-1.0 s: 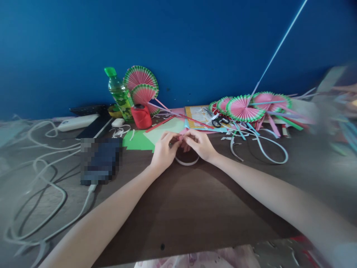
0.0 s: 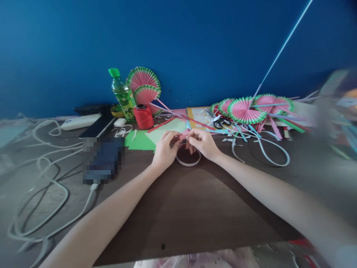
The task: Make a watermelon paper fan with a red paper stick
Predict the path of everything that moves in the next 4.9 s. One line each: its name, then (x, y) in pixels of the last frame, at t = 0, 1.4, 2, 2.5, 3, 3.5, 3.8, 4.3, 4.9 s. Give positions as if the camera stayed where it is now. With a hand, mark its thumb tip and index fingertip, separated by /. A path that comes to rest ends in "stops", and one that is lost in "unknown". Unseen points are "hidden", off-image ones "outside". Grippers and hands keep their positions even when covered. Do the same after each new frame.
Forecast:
white tape backing strip: hidden (188, 134) (215, 120) hidden hidden hidden hidden hidden hidden
left hand: (179, 140)/(182, 138) (174, 137)/(177, 135) (173, 136)/(176, 134) (176, 137)/(178, 135) stops
right hand: (188, 140)/(189, 141) (188, 135)/(191, 138) (219, 118)/(222, 120) (204, 122)/(201, 122) (190, 134)/(192, 137) (191, 132)/(192, 135) (190, 133)/(191, 134) (189, 134)/(190, 132) (187, 135)/(187, 136)

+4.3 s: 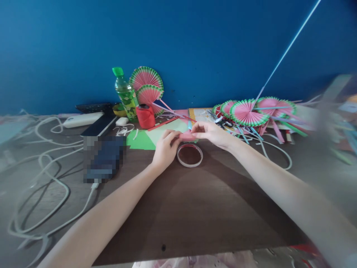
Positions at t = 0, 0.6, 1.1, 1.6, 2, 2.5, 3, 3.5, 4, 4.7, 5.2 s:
folded pink and green paper fan: (188, 136) (188, 135) (187, 136) (188, 137) (189, 138) (192, 136) (189, 137) (187, 131) (194, 145) (195, 145) (190, 138)
left hand: (179, 138)/(182, 136) (179, 138)/(181, 135) (181, 139)/(182, 136) (181, 139)/(184, 136) (181, 139)/(183, 137) (180, 139)/(183, 136) (181, 137)/(183, 136) (175, 134)/(178, 132) (187, 147)/(195, 142) (186, 144)/(193, 138) (182, 141)/(182, 133)
right hand: (191, 135)/(192, 133) (190, 135)/(190, 137) (189, 135)/(190, 139) (187, 135)/(192, 136) (187, 136)/(186, 137) (201, 125)/(201, 134) (194, 140)/(197, 139) (207, 116)/(209, 123) (221, 125)/(219, 126) (210, 126)/(207, 127) (187, 139)/(186, 141)

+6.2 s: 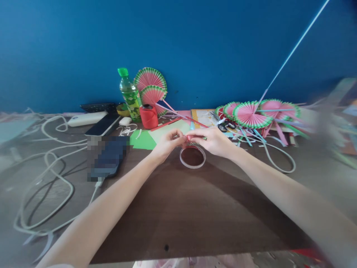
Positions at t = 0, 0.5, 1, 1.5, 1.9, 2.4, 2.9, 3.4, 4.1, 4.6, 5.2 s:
folded pink and green paper fan: (191, 139) (191, 139) (191, 140) (191, 139) (191, 139) (191, 139) (191, 136) (190, 134) (192, 133) (192, 133) (196, 133)
left hand: (189, 138)/(182, 140) (189, 138)/(183, 140) (190, 139)/(184, 141) (185, 138)/(185, 144) (189, 136)/(187, 141) (189, 137)/(189, 141) (187, 134)/(187, 138) (178, 132)/(177, 134) (166, 135)/(164, 140) (180, 139)/(181, 137) (192, 140)/(188, 140)
right hand: (191, 139)/(184, 141) (192, 138)/(185, 139) (191, 139)/(186, 139) (190, 138)/(184, 138) (192, 136)/(186, 136) (191, 136)/(185, 137) (193, 134)/(187, 132) (196, 133)/(191, 131) (203, 131)/(197, 129) (200, 133)/(195, 131) (192, 132)/(194, 124)

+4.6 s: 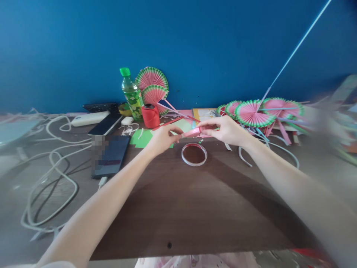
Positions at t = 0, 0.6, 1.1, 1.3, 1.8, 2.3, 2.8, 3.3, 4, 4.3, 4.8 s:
folded pink and green paper fan: (194, 132) (197, 132) (197, 132) (198, 131) (197, 132) (196, 133) (195, 133) (196, 134) (197, 133) (198, 131) (201, 127)
left hand: (182, 138)/(182, 136) (194, 139)/(190, 138) (192, 138)/(189, 138) (190, 139)/(186, 140) (191, 140)/(189, 142) (192, 140)/(190, 144) (190, 143)/(191, 145) (191, 143)/(192, 143) (191, 142)/(192, 143) (190, 141)/(190, 142) (166, 137)/(166, 143)
right hand: (201, 132)/(197, 130) (194, 131)/(196, 122) (194, 133)/(196, 124) (195, 132)/(195, 125) (194, 133)/(195, 126) (194, 134)/(193, 126) (194, 136)/(192, 129) (196, 135)/(193, 128) (196, 134)/(194, 127) (197, 131)/(197, 125) (199, 127)/(201, 120)

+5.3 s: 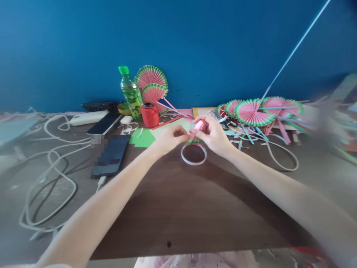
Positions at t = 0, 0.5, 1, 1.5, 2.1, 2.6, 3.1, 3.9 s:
folded pink and green paper fan: (197, 130) (197, 129) (201, 126) (199, 127) (196, 131) (194, 133) (186, 136) (184, 139)
red paper stick: (189, 117) (189, 117) (189, 117) (189, 117) (189, 117) (189, 117) (189, 117) (214, 108)
left hand: (191, 136)/(186, 139) (187, 132)/(186, 137) (190, 138)/(189, 138) (189, 141)/(188, 139) (193, 139)/(190, 128) (198, 140)/(197, 126) (194, 137)/(191, 135) (191, 139)/(191, 135)
right hand: (193, 131)/(194, 124) (192, 130)/(196, 122) (196, 124)/(199, 119) (195, 127)/(198, 122) (193, 133)/(192, 129) (187, 136)/(188, 130) (215, 124)/(212, 123) (222, 123)/(214, 119)

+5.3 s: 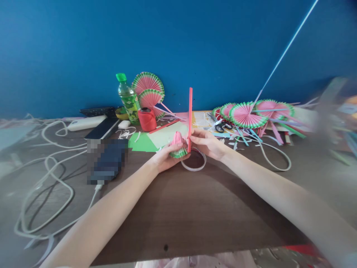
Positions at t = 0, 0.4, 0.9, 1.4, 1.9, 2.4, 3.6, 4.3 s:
red paper stick: (190, 121) (189, 122) (186, 124) (207, 114) (219, 153) (216, 155) (200, 164) (196, 163)
right hand: (190, 138)/(189, 139) (189, 139)/(188, 141) (188, 141)/(188, 142) (194, 128)/(196, 128) (191, 140)/(191, 142) (190, 141)/(189, 142) (181, 159)/(180, 145) (181, 158)/(176, 146)

